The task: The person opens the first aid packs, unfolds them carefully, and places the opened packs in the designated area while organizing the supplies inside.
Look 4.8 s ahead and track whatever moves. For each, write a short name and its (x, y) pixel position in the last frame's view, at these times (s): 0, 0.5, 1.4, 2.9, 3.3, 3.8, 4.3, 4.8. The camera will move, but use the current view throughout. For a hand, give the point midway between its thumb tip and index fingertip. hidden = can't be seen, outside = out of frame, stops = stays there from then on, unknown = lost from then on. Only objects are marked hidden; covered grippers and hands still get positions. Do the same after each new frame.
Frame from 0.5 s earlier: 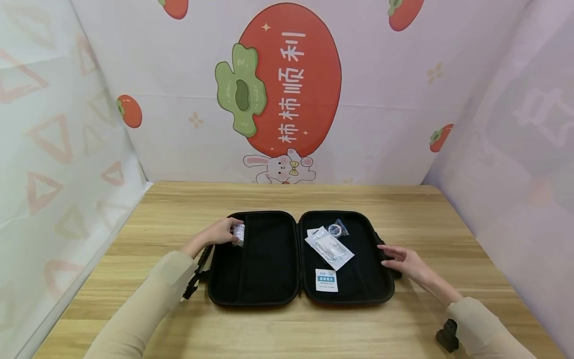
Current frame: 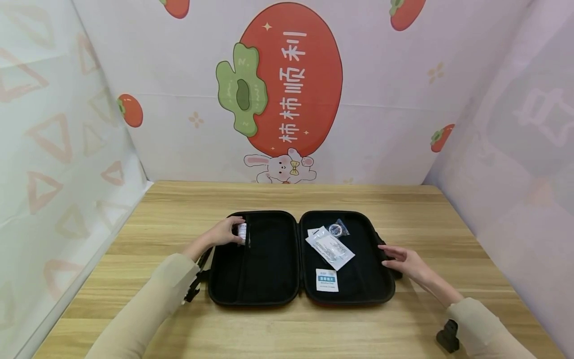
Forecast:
wrapped white bandage roll: (242, 233) (241, 234) (252, 234) (259, 234) stops
left hand: (243, 231) (238, 227) (245, 227) (245, 221) (267, 225) (298, 237) (322, 249) (329, 255)

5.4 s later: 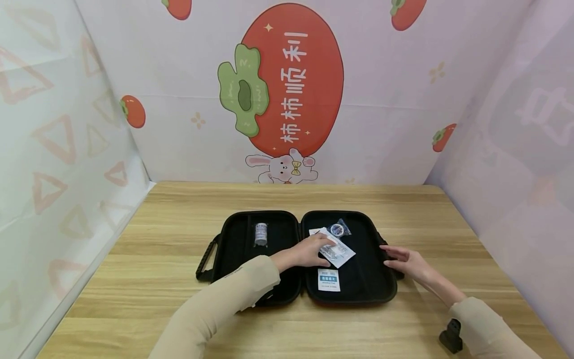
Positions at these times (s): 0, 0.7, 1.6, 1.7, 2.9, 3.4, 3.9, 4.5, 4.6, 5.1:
teal and white dressing packet: (334, 248) (337, 244) (328, 228) (324, 228) (285, 229) (262, 237) (237, 246) (224, 254) (224, 255) (223, 261)
left hand: (333, 256) (331, 249) (319, 228) (316, 227) (274, 228) (250, 237) (225, 245) (210, 251) (210, 252) (211, 257)

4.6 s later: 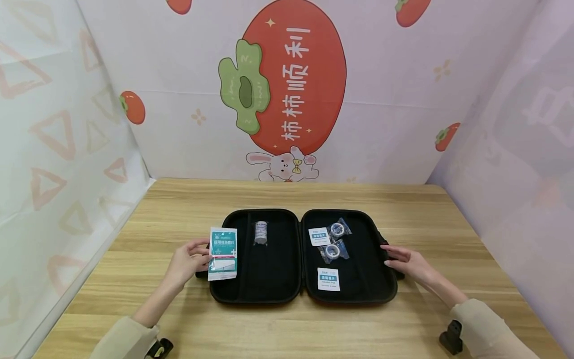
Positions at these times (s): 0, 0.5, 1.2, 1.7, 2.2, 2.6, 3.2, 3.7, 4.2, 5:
teal and white dressing packet: (223, 253) (223, 259) (234, 265) (245, 268) (256, 270) (259, 271) stops
left hand: (209, 250) (210, 255) (222, 260) (233, 264) (240, 267) (244, 268) (245, 271) (241, 271) (232, 261) (214, 248)
right hand: (386, 255) (386, 255) (385, 255) (386, 255) (386, 255) (386, 255) (386, 255) (384, 254) (379, 239) (345, 225)

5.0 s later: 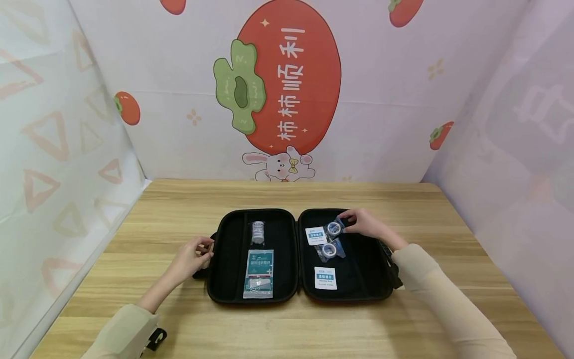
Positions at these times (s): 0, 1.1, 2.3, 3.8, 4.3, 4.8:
tape roll in clear wrapper: (334, 228) (333, 229) (350, 220) (351, 224) (346, 225) (339, 223)

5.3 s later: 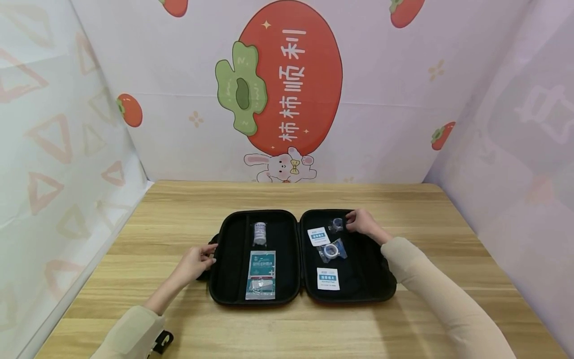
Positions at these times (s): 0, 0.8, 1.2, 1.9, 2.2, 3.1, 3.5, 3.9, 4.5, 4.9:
tape roll in clear wrapper: (331, 250) (331, 250) (331, 250) (331, 250) (331, 250) (331, 251) (332, 252) (335, 252) (345, 245) (353, 243)
right hand: (346, 223) (345, 223) (347, 224) (339, 239) (336, 246) (332, 255) (333, 255) (335, 254) (346, 249) (354, 246)

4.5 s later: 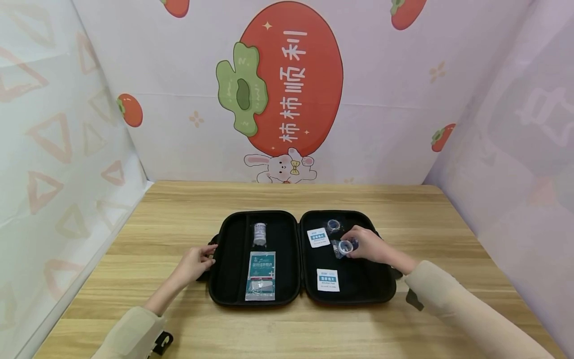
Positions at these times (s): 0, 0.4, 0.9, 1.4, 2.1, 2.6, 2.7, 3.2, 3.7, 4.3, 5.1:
tape roll in clear wrapper: (345, 246) (353, 244) (365, 240) (364, 239) (356, 240) (352, 241) (351, 241) (343, 241) (340, 242) (337, 239) (334, 241)
right hand: (346, 250) (354, 247) (366, 242) (365, 242) (357, 243) (354, 242) (355, 242) (351, 242) (350, 242) (347, 241) (346, 245)

